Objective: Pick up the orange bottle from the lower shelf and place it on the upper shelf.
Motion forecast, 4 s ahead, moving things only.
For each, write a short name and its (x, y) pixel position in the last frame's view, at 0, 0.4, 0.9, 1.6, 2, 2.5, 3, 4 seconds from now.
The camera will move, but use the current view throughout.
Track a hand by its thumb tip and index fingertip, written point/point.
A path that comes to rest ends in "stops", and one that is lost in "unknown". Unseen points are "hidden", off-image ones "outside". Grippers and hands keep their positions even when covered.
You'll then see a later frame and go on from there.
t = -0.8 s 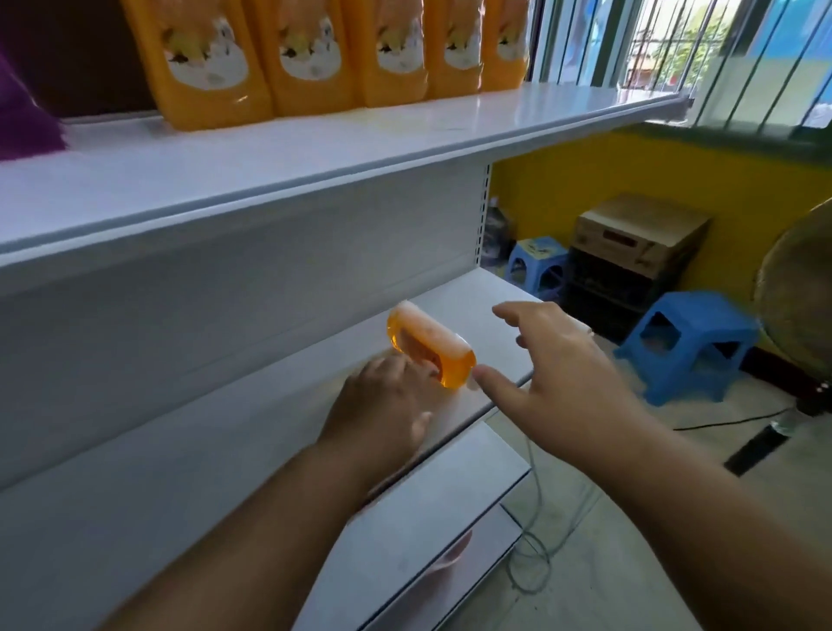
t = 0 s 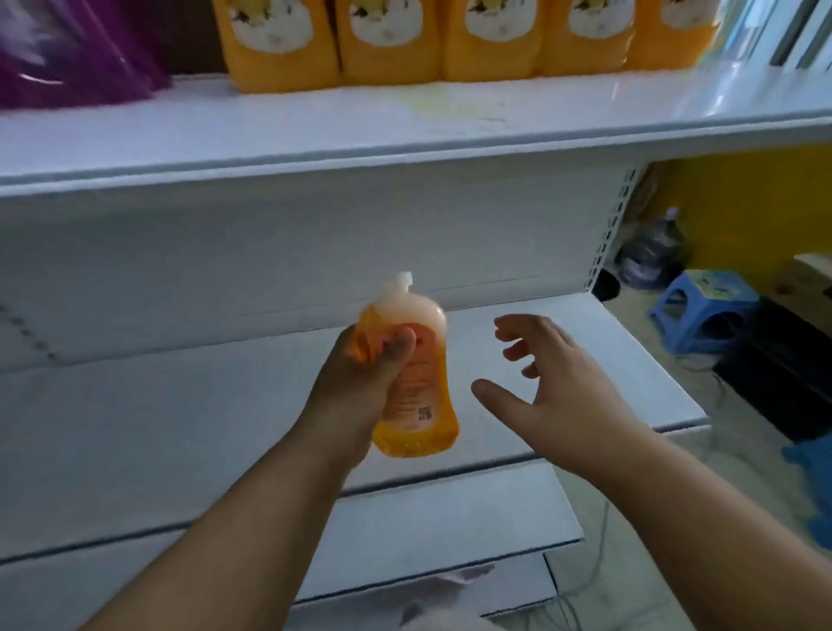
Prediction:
orange bottle with white cap: (408, 373) outside hidden hidden hidden hidden hidden outside
left hand: (411, 323)/(402, 320) (0, 583)/(96, 477) unknown
right hand: (470, 382)/(491, 318) (165, 618)/(180, 493) unknown

